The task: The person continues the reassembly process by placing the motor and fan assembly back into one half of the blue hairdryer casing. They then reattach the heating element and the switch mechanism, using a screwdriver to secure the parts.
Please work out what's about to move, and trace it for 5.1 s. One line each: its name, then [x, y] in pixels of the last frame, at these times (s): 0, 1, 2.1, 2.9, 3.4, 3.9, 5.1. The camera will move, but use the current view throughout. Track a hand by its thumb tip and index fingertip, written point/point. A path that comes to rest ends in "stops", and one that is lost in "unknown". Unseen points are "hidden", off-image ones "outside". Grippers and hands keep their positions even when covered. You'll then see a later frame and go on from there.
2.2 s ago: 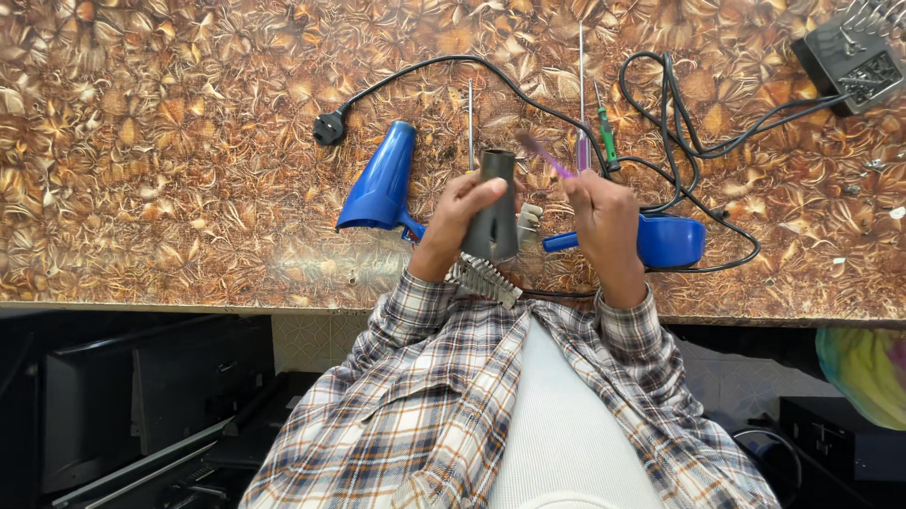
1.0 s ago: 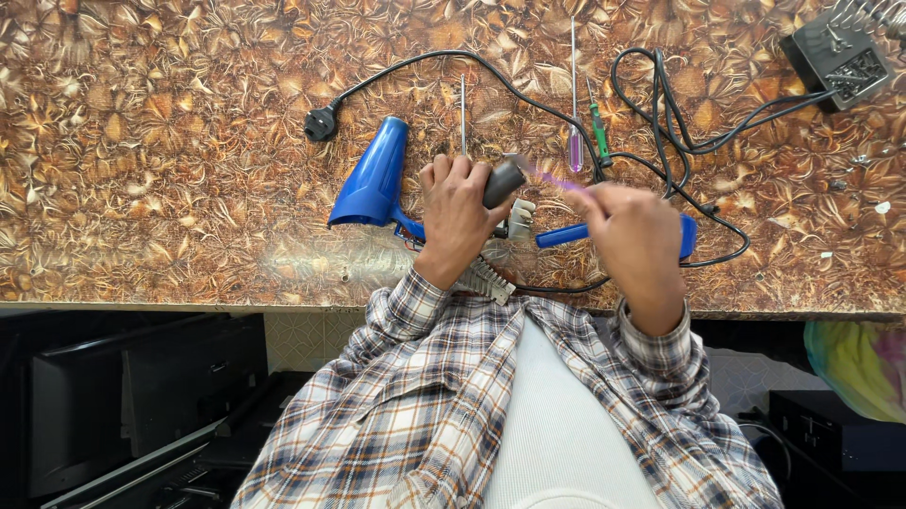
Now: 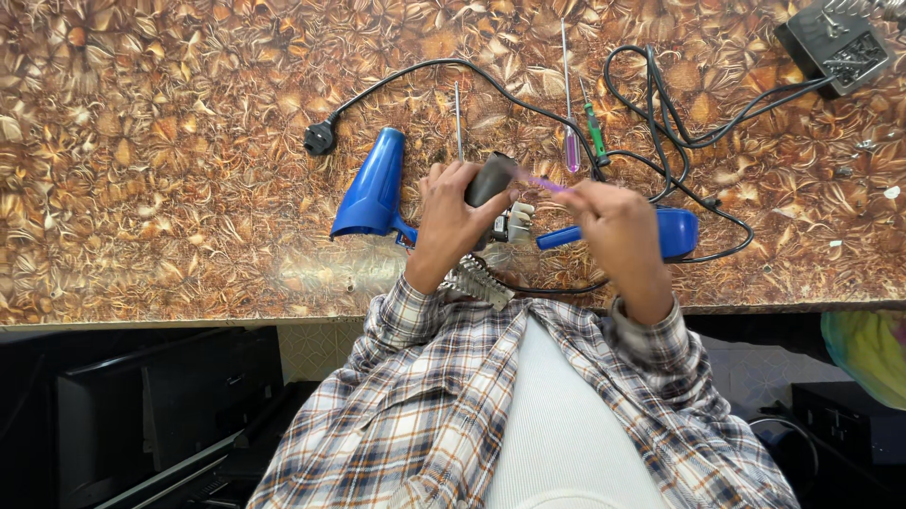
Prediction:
dark gray conical sleeve: [486, 185] [481, 208] [489, 145] [544, 63] [543, 130] [614, 140] [493, 155]
purple toothbrush: [548, 185] [566, 163] hidden [551, 196] stops
blue hairdryer barrel casing with handle: [371, 197] [371, 197] [371, 197] [372, 196] [401, 162] [447, 119] [471, 126]
ribbed mica heating element: [478, 281] [478, 281] [478, 281] [478, 281] [480, 277] [515, 242] hidden
left hand: [521, 207]/[494, 189] [470, 166]/[525, 184] [443, 173]/[415, 144] [350, 239]/[345, 217] [387, 173]/[363, 172] [456, 102]/[439, 86] [497, 106]/[499, 107]
right hand: [558, 203]/[568, 214] [572, 191]/[588, 205] [477, 202]/[509, 128] [519, 95]/[593, 46] [595, 149]/[585, 119] [670, 176]/[654, 141] [458, 190]/[496, 124]

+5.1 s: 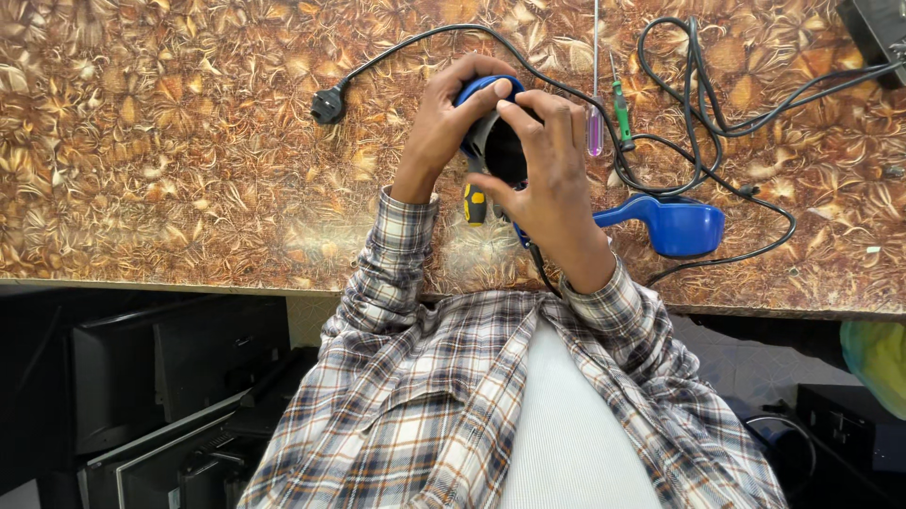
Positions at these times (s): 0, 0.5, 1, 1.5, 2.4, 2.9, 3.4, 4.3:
blue hairdryer barrel casing with handle: [481, 110] [479, 116] [478, 125] [478, 133] stops
left hand: [510, 93]/[513, 93] [495, 98]/[510, 92] [460, 94]/[505, 103] [452, 96]/[502, 107] [451, 96]/[503, 109] [449, 97]/[503, 112] [444, 99]/[499, 112] [462, 138]/[490, 106]
right hand: [462, 182]/[506, 113] [475, 179]/[511, 110] [467, 182]/[499, 124] [469, 186]/[512, 118] [477, 186]/[522, 119] [481, 187]/[529, 122] [475, 190]/[521, 125] [469, 187]/[513, 120]

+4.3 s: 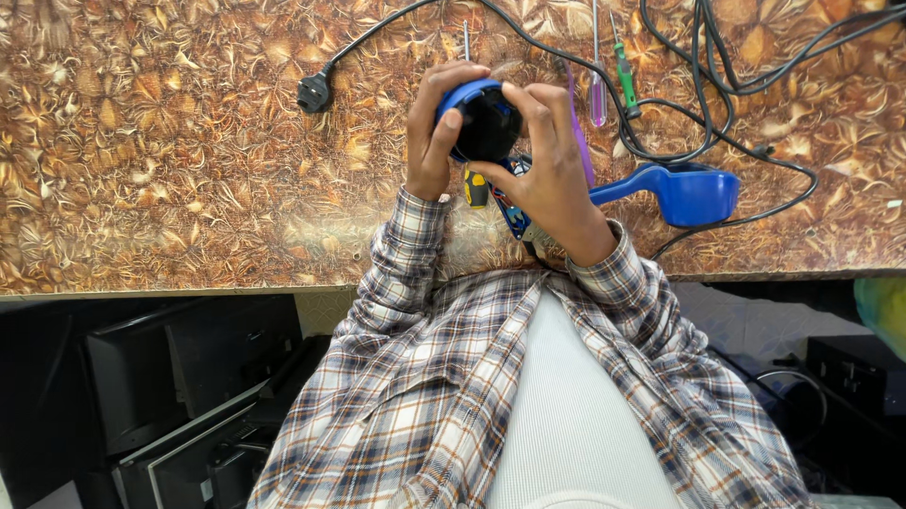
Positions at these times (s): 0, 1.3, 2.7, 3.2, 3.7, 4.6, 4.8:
dark gray conical sleeve: [484, 123] [453, 118] [467, 108] [469, 121] stops
blue hairdryer barrel casing with handle: [476, 119] [453, 118] [464, 108] [472, 112] stops
left hand: [456, 120]/[484, 82] [398, 113]/[446, 73] [447, 133]/[447, 68] [463, 138]/[462, 78] [458, 128]/[468, 80] [465, 149]/[460, 70] [462, 148]/[461, 74]
right hand: [467, 170]/[509, 95] [483, 144]/[482, 104] [502, 126]/[503, 94] [497, 125]/[495, 92] [498, 119]/[496, 83] [488, 141]/[488, 85] [491, 138]/[490, 85]

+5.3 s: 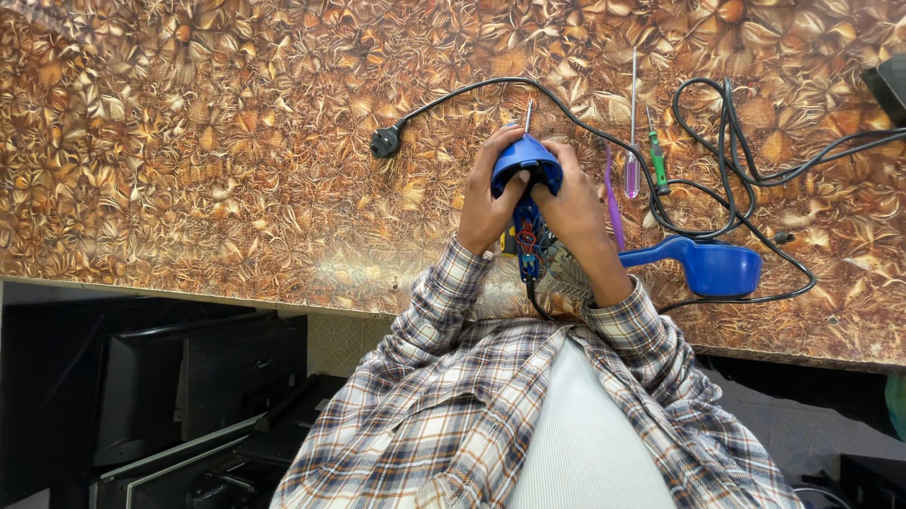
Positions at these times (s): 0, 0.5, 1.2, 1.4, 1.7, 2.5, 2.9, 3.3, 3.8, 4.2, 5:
left hand: [525, 184]/[526, 138] [510, 168]/[521, 141] [507, 169]/[522, 142] [506, 169]/[522, 143] [503, 172]/[520, 146] [498, 182]/[506, 144] [500, 192]/[507, 140] [502, 191]/[510, 142] [512, 204]/[510, 142] stops
right hand: [537, 195]/[542, 151] [535, 180]/[547, 147] [542, 175]/[537, 158] [542, 177]/[537, 160] [540, 177]/[536, 162] [535, 187]/[538, 163] [536, 186]/[537, 161] [539, 185]/[540, 162] [538, 195]/[544, 159] [536, 193]/[540, 156] [533, 187]/[539, 150]

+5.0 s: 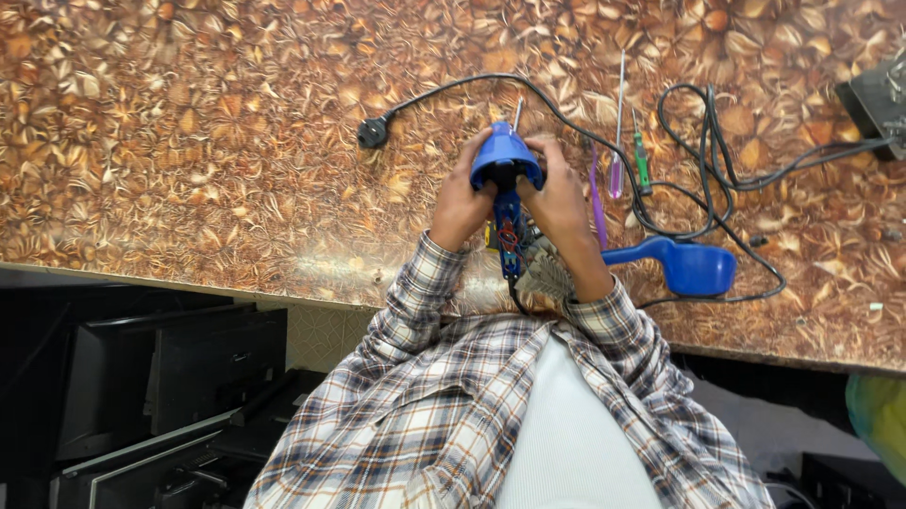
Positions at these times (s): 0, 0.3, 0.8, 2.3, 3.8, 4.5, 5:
dark gray conical sleeve: [504, 173] [507, 173] [508, 172] [506, 177] [526, 166] stops
blue hairdryer barrel casing with handle: [505, 160] [509, 160] [510, 160] [507, 170] [528, 164] stops
ribbed mica heating element: [546, 270] [546, 270] [546, 270] [545, 281] [603, 202] [600, 169] [590, 162]
left hand: [497, 194]/[495, 134] [501, 196]/[499, 135] [494, 191]/[494, 135] [530, 197]/[530, 196] [524, 212]/[538, 201] [531, 225]/[541, 210] [530, 221]/[542, 208]
right hand: [519, 186]/[526, 149] [524, 189]/[529, 150] [524, 188]/[529, 149] [549, 299]/[563, 282] [632, 190]/[639, 183] [623, 162]/[628, 148] [594, 192]/[612, 155]

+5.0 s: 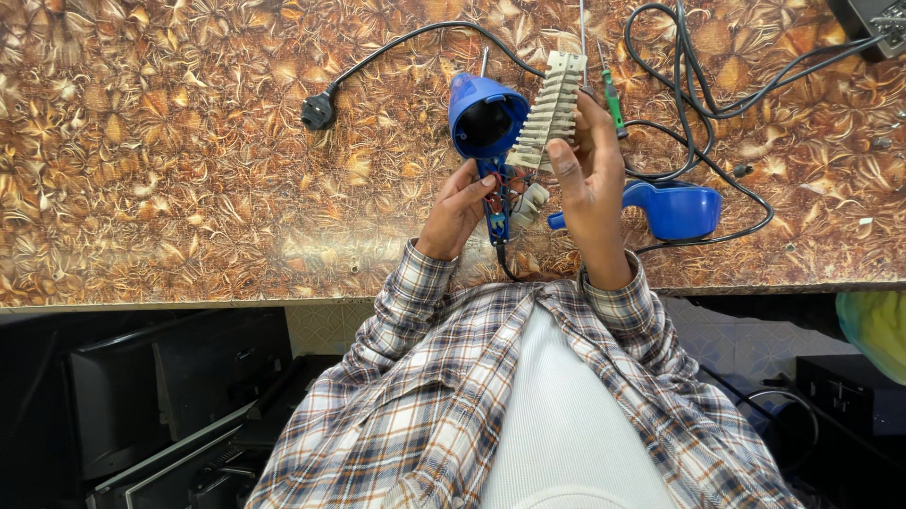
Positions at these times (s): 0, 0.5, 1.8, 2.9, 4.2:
ribbed mica heating element: [549, 113] [542, 126] [528, 158] [521, 155] [492, 142]
left hand: [496, 186]/[508, 168] [496, 184]/[501, 170] [491, 183]/[494, 171] [492, 182]/[497, 162] [486, 181]/[489, 168]
right hand: [556, 150]/[573, 101] [557, 165]/[572, 108] [519, 215]/[548, 148] [516, 219]/[552, 136] [505, 162]/[516, 130]

